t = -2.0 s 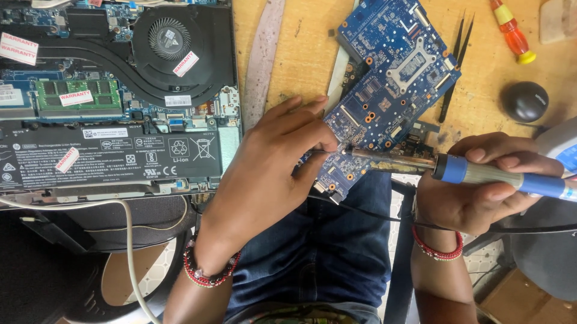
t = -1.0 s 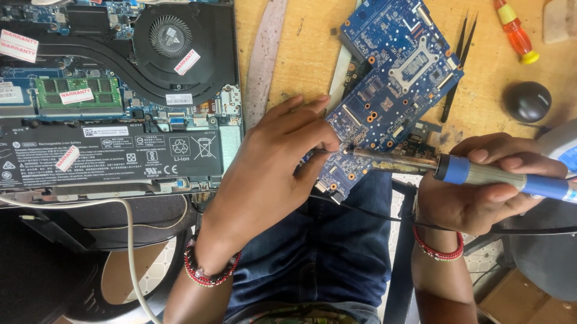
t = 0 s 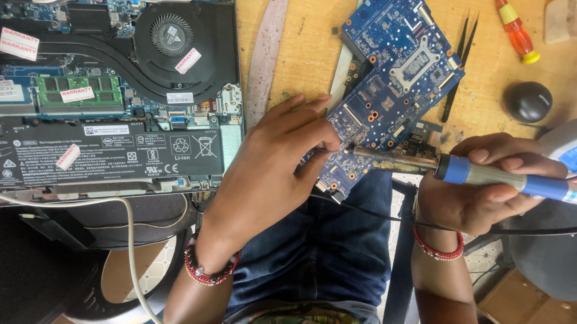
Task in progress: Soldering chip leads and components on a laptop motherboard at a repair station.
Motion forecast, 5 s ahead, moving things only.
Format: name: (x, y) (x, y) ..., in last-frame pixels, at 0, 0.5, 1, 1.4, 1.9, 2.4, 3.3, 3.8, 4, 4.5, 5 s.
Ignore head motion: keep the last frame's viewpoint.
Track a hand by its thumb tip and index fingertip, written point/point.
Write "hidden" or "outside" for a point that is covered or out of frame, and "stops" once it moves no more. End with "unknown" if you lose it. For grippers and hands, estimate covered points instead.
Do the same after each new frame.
blue and grey soldering iron: (475, 173) (493, 168) (483, 172) (477, 173) stops
right hand: (511, 188)/(517, 170) (527, 186)/(532, 175) (517, 184)/(519, 168) (511, 188)/(509, 167) (509, 187)/(511, 168) stops

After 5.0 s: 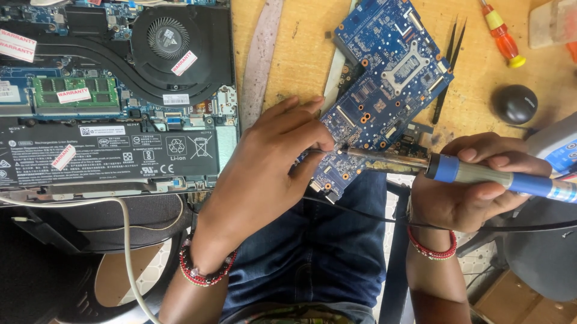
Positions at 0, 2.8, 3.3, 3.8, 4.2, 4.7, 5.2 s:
blue and grey soldering iron: (465, 171) (510, 138) stops
short piece of solder wire: (318, 150) (299, 72) stops
right hand: (497, 187)/(500, 168) (528, 167)/(548, 150) (525, 169)/(551, 150) (525, 169)/(550, 152) (519, 167)/(544, 148) (519, 164)/(540, 146) (515, 164)/(537, 151)

